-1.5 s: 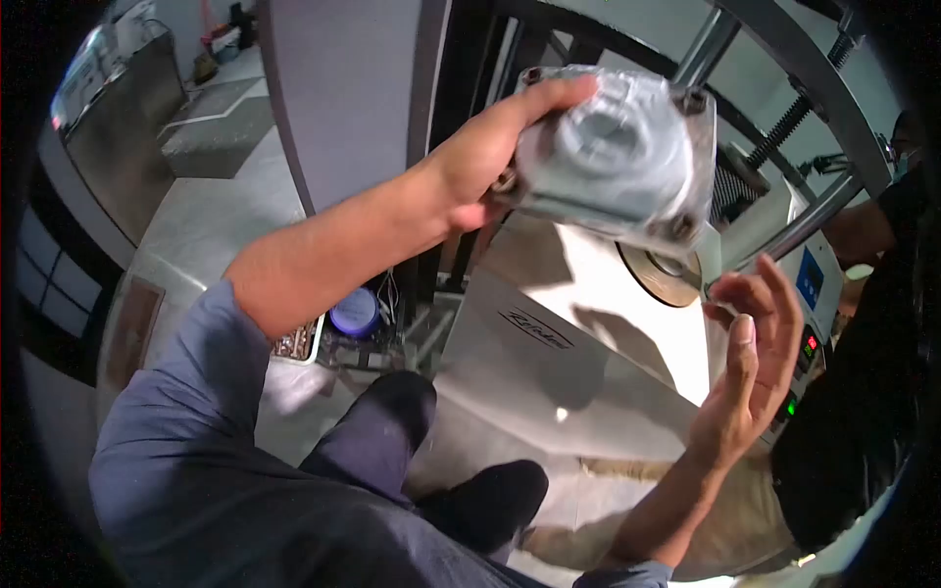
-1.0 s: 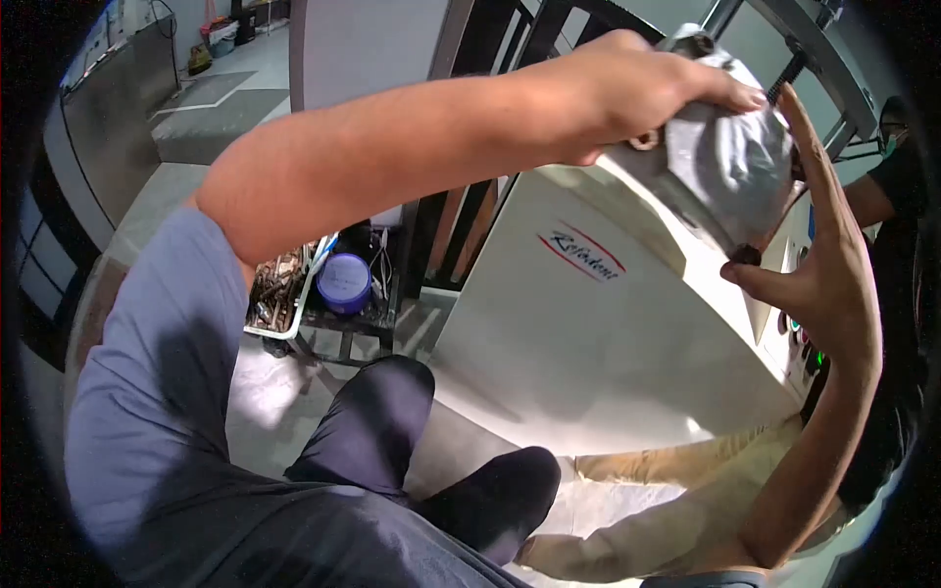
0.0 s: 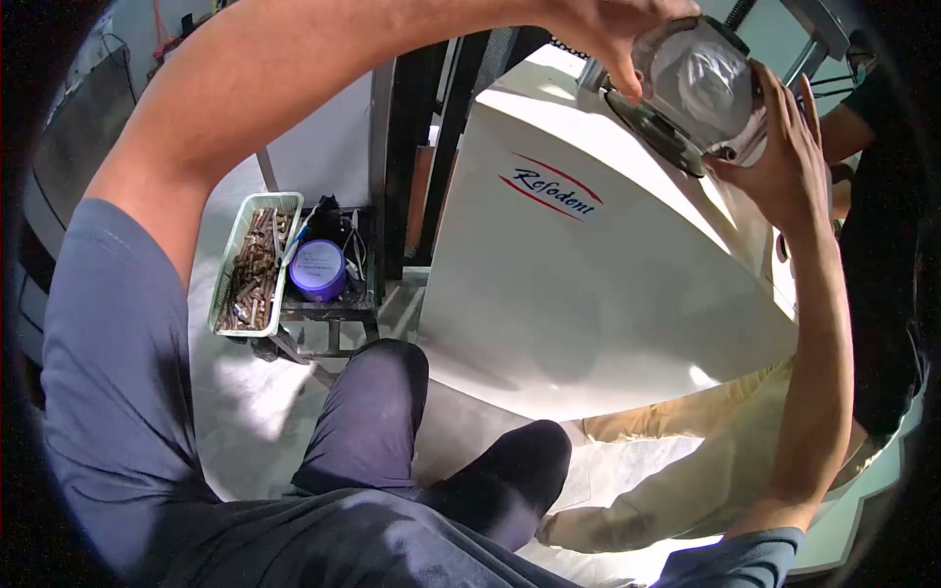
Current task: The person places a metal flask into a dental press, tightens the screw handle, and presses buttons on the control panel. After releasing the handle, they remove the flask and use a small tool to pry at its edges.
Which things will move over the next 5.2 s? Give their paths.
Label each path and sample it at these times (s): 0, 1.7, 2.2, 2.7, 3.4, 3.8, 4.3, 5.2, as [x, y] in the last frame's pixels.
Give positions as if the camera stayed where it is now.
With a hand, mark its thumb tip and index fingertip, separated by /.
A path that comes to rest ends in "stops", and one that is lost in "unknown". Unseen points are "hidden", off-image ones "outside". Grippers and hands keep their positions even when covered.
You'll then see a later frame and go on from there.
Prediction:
square metal dental flask: [697, 88] [679, 119] [680, 124] [680, 120] [678, 110] [678, 107] [675, 110] [665, 117]
left hand: [628, 90]/[681, 19] [623, 95]/[659, 40] [639, 97]/[678, 44] [637, 96]/[686, 44] [638, 93]/[684, 42] [636, 96]/[687, 45] [637, 96]/[683, 48] [633, 100]/[683, 53]
right hand: [729, 151]/[757, 56] [816, 193]/[825, 150] [798, 153]/[805, 116] [727, 152]/[749, 98] [730, 150]/[753, 119] [727, 152]/[748, 120] [722, 153]/[744, 111] [712, 158]/[738, 114]

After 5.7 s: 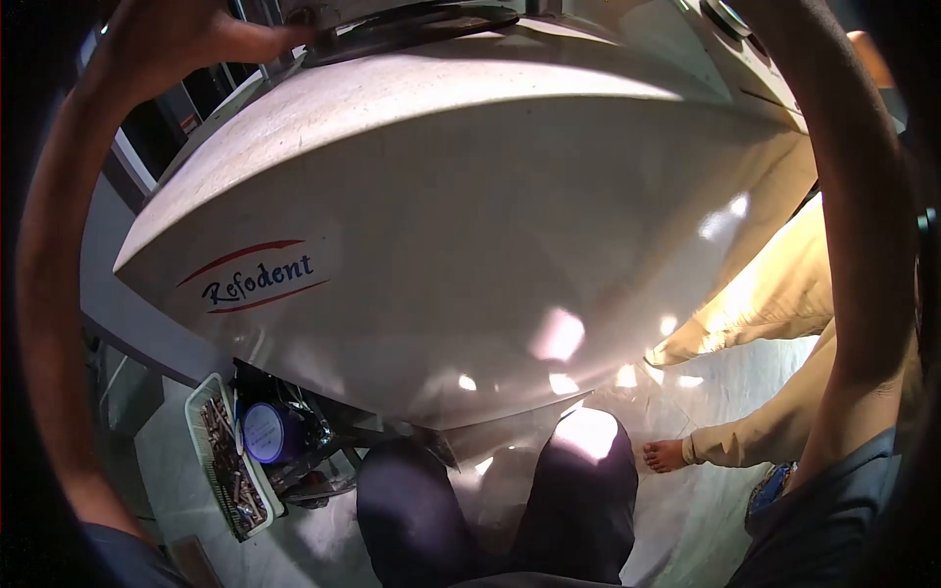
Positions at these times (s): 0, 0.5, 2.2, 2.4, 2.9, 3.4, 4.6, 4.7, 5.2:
square metal dental flask: [382, 9] outside outside outside outside outside outside stops
left hand: [289, 49]/outside [259, 48]/outside unknown
right hand: [509, 8]/outside outside unknown

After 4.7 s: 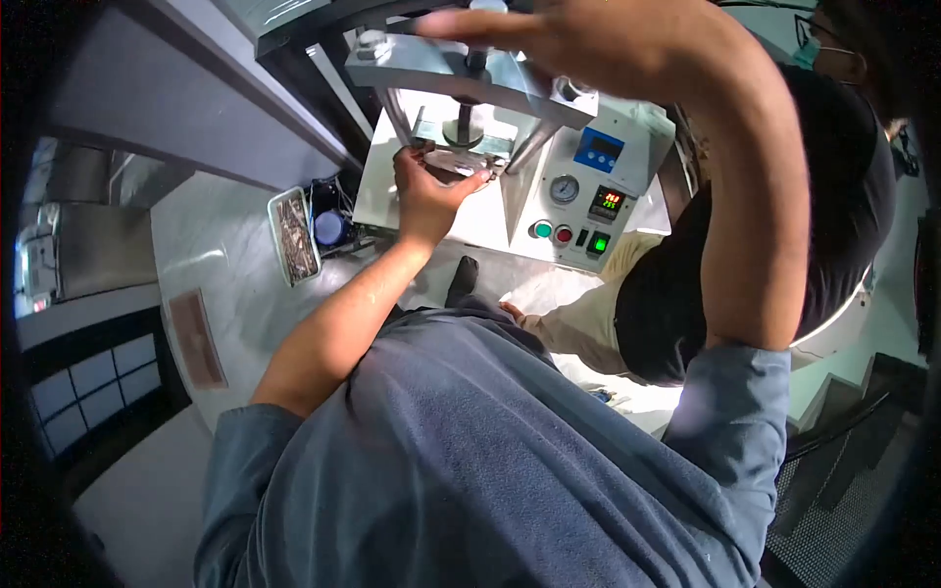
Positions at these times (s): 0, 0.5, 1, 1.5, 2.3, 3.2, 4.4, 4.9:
square metal dental flask: [460, 150] [460, 147] [459, 148] [458, 149] [457, 150] [456, 155] [458, 154] [466, 128]
press screw handle with black grip: [482, 12] [458, 28] [439, 42] [464, 20] [470, 21] [467, 15] [461, 13] [482, 10]
left hand: [482, 174]/[423, 146] [489, 170]/[431, 155] [473, 176]/[426, 151] [472, 176]/[423, 153] [476, 176]/[424, 151] [474, 176]/[428, 153] [469, 180]/[421, 156] [340, 123]/[309, 108]
right hand: [417, 15]/[540, 63] [424, 17]/[488, 8] [488, 36]/[442, 17] [484, 26]/[537, 22] [464, 41]/[473, 8] [460, 37]/[462, 10] [446, 30]/[483, 18] [485, 36]/[523, 13]

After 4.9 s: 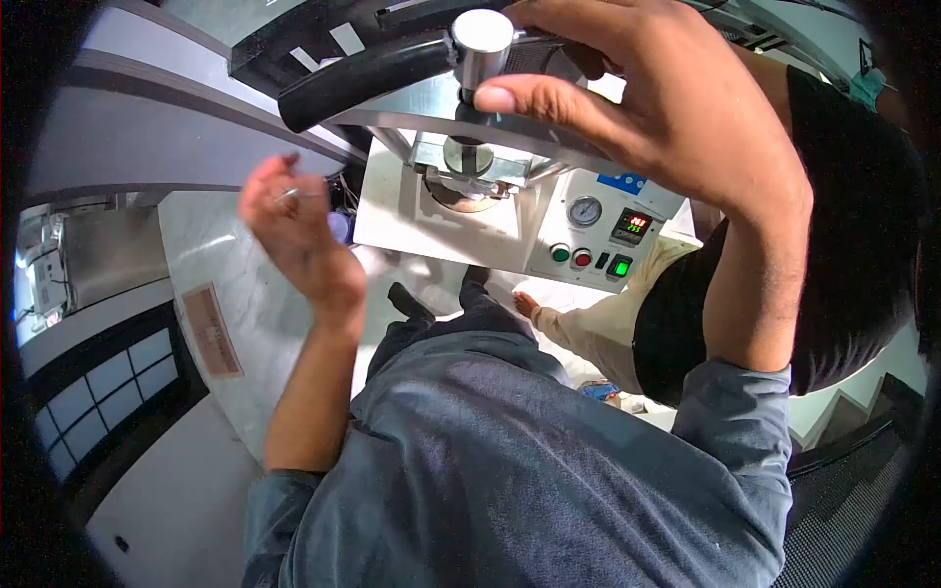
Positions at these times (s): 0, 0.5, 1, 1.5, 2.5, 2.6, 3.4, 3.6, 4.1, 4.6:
press screw handle with black grip: [473, 41] [485, 44] [486, 40] [495, 24] [431, 92] [432, 95] [403, 104] [412, 131] [405, 129] [405, 126]
left hand: [312, 183]/[276, 161] [289, 31]/outside [301, 54]/[334, 7] [394, 197]/[361, 189] [508, 201]/[422, 177] stops
right hand: [481, 84]/[542, 26] [570, 3]/[585, 37] [571, 28]/[615, 69] [493, 22]/outside [465, 98]/[366, 63] [462, 103]/[371, 75] [436, 86]/[379, 50] [438, 103]/[380, 62] [437, 114]/[379, 67] [446, 116]/[389, 66]

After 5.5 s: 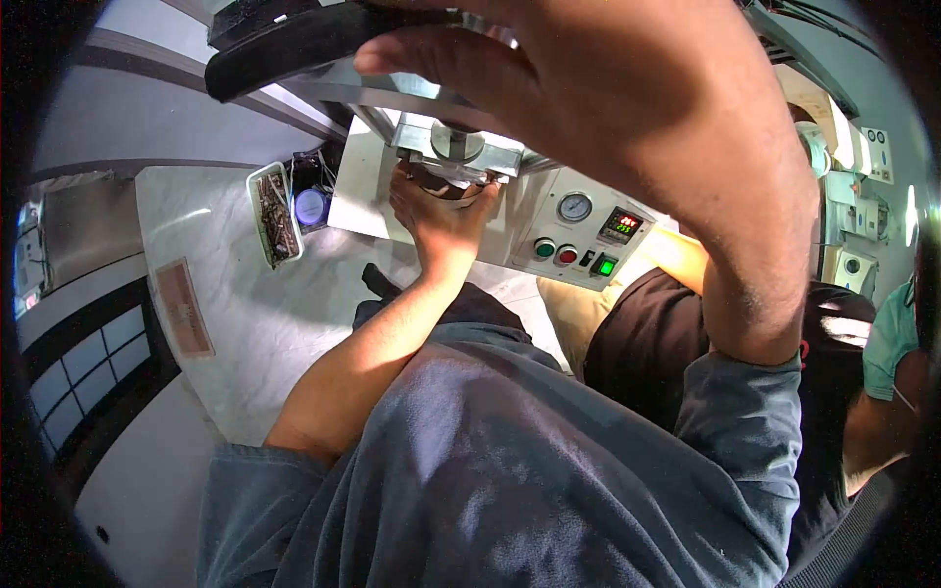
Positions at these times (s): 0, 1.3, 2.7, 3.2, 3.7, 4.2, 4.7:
press screw handle with black grip: [390, 26] [325, 79] [180, 100] [306, 24] [417, 22] outside outside

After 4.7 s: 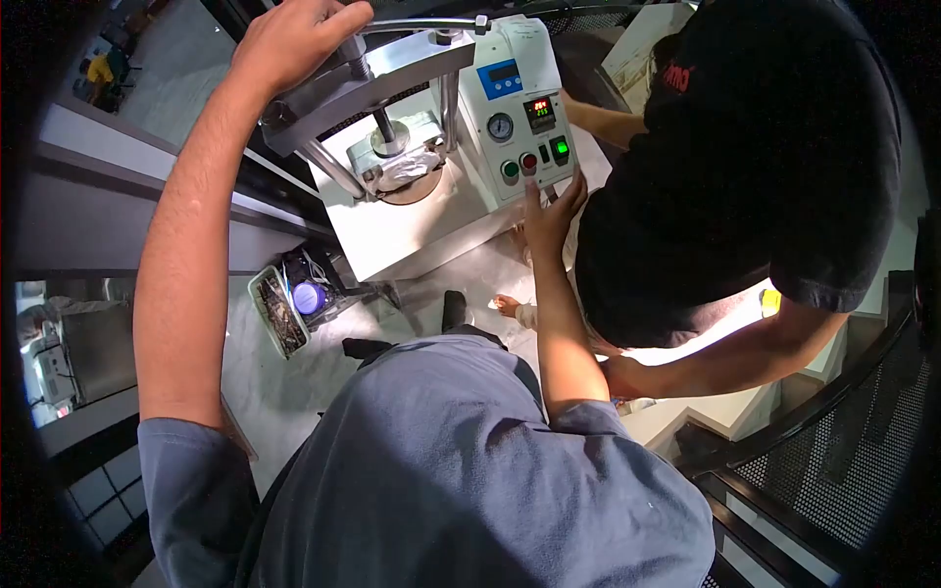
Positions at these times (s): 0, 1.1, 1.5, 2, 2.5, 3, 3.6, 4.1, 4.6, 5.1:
left hand: [353, 12]/[328, 21] [346, 23]/[328, 24] [320, 36]/[332, 26] [358, 15]/[323, 43] [358, 17]/[332, 42] [360, 16]/[335, 42] [358, 19]/[330, 45] [319, 40]/[325, 25] [342, 22]/[333, 19] [361, 9]/[339, 13]
right hand: [525, 180]/[575, 162] [508, 171]/[574, 133] [508, 175]/[574, 129] [518, 162]/[568, 130] [545, 159]/[572, 131] [511, 169]/[575, 138] [508, 173]/[574, 136] [509, 175]/[574, 141] [517, 164]/[571, 135] [548, 213]/[544, 211]

